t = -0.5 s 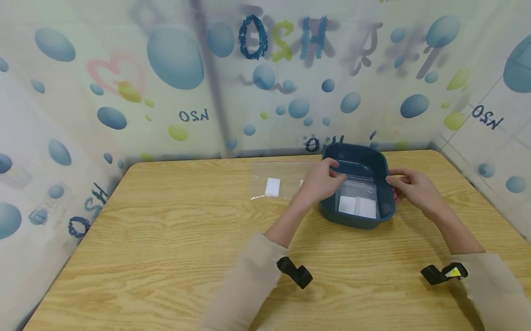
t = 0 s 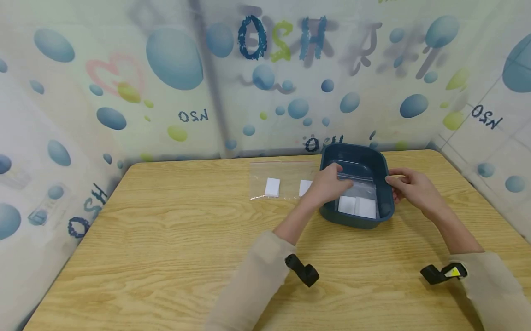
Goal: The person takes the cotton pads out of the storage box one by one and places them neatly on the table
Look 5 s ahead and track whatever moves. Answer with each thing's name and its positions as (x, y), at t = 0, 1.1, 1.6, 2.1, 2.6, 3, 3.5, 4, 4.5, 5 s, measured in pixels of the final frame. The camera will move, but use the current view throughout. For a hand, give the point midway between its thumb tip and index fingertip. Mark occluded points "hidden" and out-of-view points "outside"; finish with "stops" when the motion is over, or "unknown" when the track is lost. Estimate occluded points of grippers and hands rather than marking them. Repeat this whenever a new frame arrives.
large clear zip bag with a white cotton pad: (356, 197) (356, 197) (357, 197) (357, 196) (359, 192) (359, 191) (360, 190) (360, 188) (352, 182) (339, 176)
left hand: (344, 176) (339, 180) (343, 190) (341, 186) (340, 191) (344, 191) (346, 184) (346, 181) (335, 173) (323, 168)

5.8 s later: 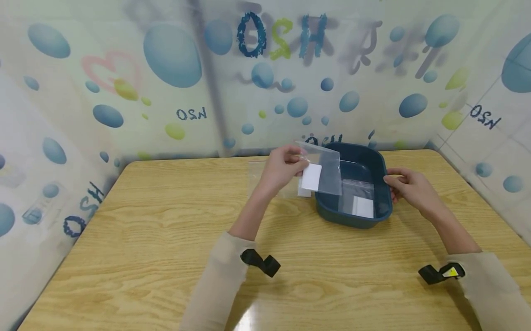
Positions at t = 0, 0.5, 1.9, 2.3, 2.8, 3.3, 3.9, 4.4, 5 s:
large clear zip bag with a white cotton pad: (319, 168) (309, 165) (255, 159) (243, 161) (233, 168) (228, 175) (226, 178) (228, 178) (232, 181)
left hand: (302, 158) (291, 155) (236, 150) (227, 154) (219, 161) (214, 168) (211, 176) stops

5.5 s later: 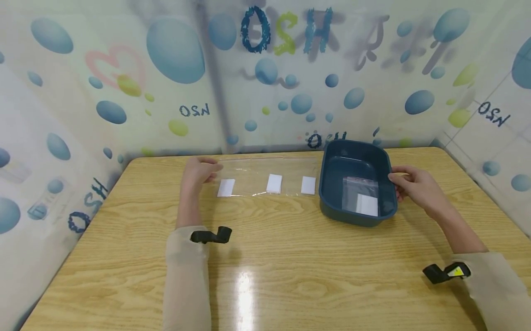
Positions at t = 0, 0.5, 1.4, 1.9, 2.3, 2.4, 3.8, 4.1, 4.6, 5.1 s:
left hand: (215, 165) (226, 154) (253, 146) (267, 145) (282, 144) (286, 144) (334, 167) (341, 171) (345, 174) (348, 178)

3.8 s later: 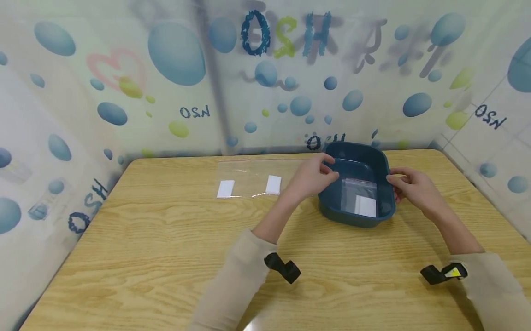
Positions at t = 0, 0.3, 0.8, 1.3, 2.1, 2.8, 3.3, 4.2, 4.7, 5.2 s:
small clear zip bag with a white cotton pad: (358, 197) (358, 197) (358, 197) (358, 197) (358, 197) (361, 197) (363, 194) (362, 183) (361, 178) (353, 172)
left hand: (333, 168) (340, 172) (344, 176) (346, 179) (345, 180) (347, 191) (346, 193) (351, 178) (351, 176) (342, 172)

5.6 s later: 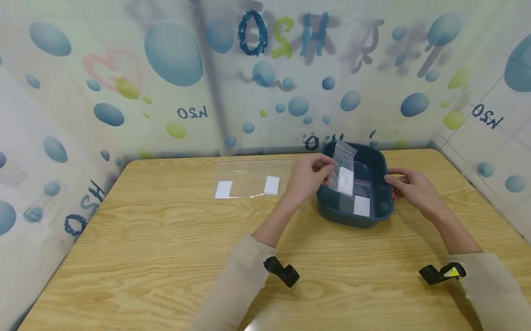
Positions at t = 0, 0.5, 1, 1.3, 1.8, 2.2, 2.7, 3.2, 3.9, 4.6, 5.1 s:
small clear zip bag with a white cotton pad: (342, 167) (327, 162) (313, 160) (303, 157) (287, 154) (273, 152) (255, 153) (238, 156) (215, 160) (201, 169) (198, 173)
left hand: (330, 167) (314, 158) (301, 154) (290, 150) (275, 149) (260, 147) (241, 149) (224, 154) (201, 157) (188, 164) (184, 169)

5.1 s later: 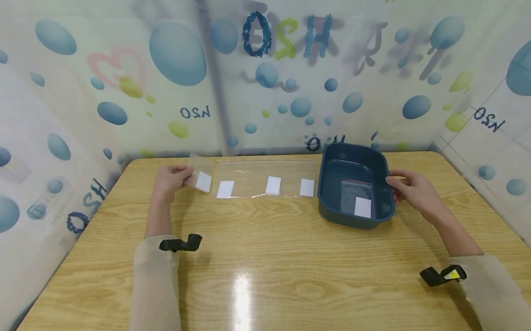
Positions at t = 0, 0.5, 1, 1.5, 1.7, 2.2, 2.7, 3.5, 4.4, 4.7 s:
left hand: (186, 169) (186, 173) (185, 178) (185, 180) (184, 178) (182, 166) (189, 158) (210, 148) (243, 147) (257, 149)

